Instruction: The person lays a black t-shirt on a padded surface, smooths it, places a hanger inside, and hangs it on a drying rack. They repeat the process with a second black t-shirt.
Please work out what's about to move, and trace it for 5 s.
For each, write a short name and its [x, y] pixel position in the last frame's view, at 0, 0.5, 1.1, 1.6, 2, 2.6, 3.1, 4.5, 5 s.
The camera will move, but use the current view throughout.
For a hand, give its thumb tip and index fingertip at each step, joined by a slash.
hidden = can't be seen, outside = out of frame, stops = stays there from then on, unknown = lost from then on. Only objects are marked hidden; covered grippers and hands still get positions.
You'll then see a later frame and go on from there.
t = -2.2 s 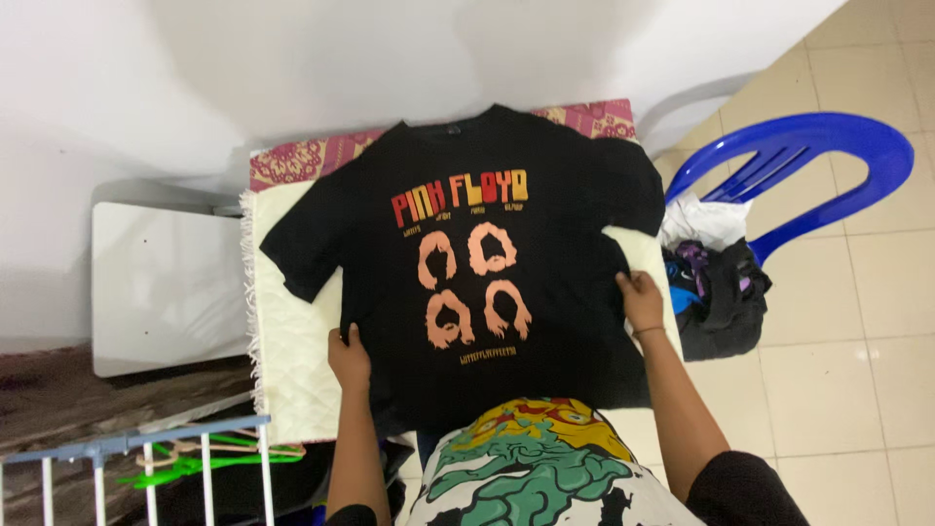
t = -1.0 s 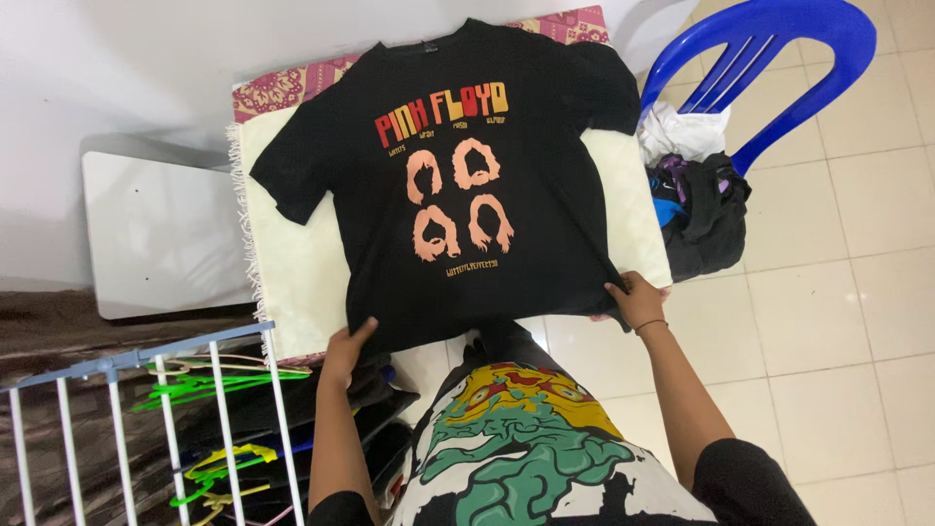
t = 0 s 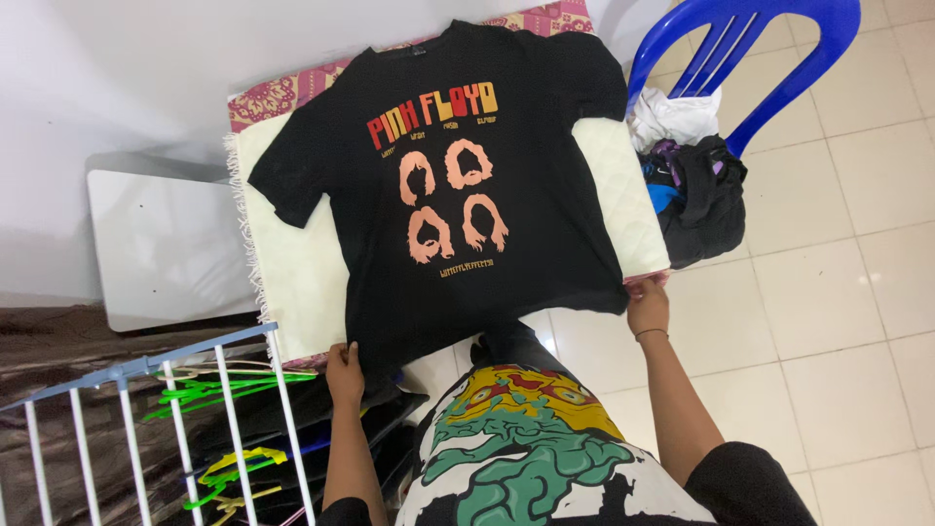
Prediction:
black Pink Floyd t-shirt: [450, 186] [442, 185] [428, 201] [425, 208] [420, 207] [425, 217] [428, 211] [431, 206] [441, 205]
left hand: [354, 343]/[350, 349] [343, 321]/[336, 330] [337, 282]/[330, 288] [315, 275]/[311, 273] [294, 260]/[283, 254] [295, 218]/[299, 223] [301, 211]/[262, 208] [325, 303]/[321, 312] [337, 332]/[329, 334]
right hand: [628, 288]/[630, 283] [589, 217]/[595, 214] [597, 222]/[602, 226] [599, 213]/[600, 207] [565, 168]/[572, 166] [554, 145]/[573, 144] [572, 133]/[586, 126] [579, 230]/[593, 213] [609, 264]/[617, 257]

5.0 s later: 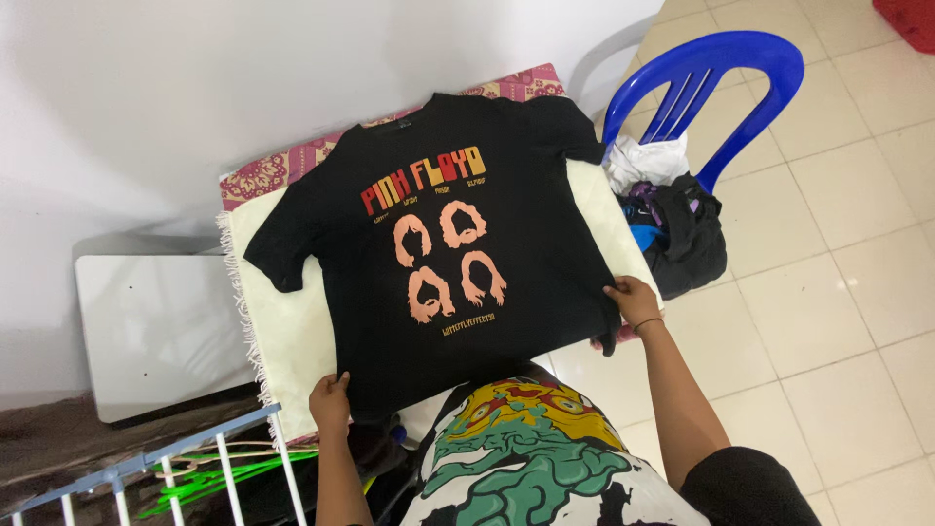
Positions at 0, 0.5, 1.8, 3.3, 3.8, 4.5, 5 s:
left hand: [346, 371]/[338, 375] [369, 397]/[362, 392] [419, 309]/[381, 290] [270, 259]/[241, 269] [295, 271]/[295, 294] [303, 258]/[300, 261] [297, 263]/[283, 267]
right hand: [603, 288]/[609, 281] [617, 300]/[628, 294] [526, 290]/[535, 260] [602, 166]/[619, 162] [558, 197]/[572, 191] [561, 180]/[572, 188] [569, 174]/[578, 174]

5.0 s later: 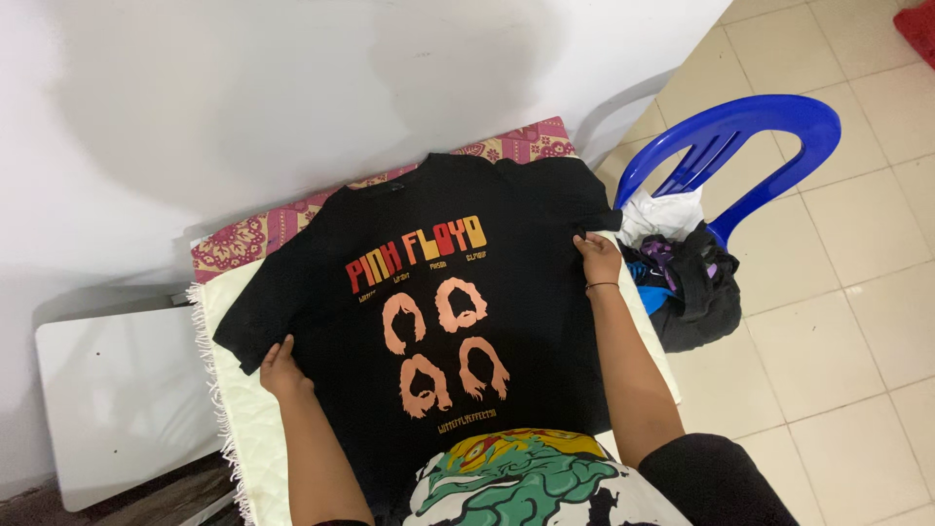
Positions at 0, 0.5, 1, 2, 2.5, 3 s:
left hand: [294, 339]/[280, 342] [298, 337]/[281, 344] [292, 339]/[281, 337] [339, 252]/[298, 238] [402, 324]/[361, 309] [411, 399]/[378, 380]
right hand: [576, 239]/[585, 236] [574, 241]/[584, 239] [576, 241]/[585, 241] [577, 240]/[586, 245] [566, 239]/[586, 233] [510, 366]/[514, 335]

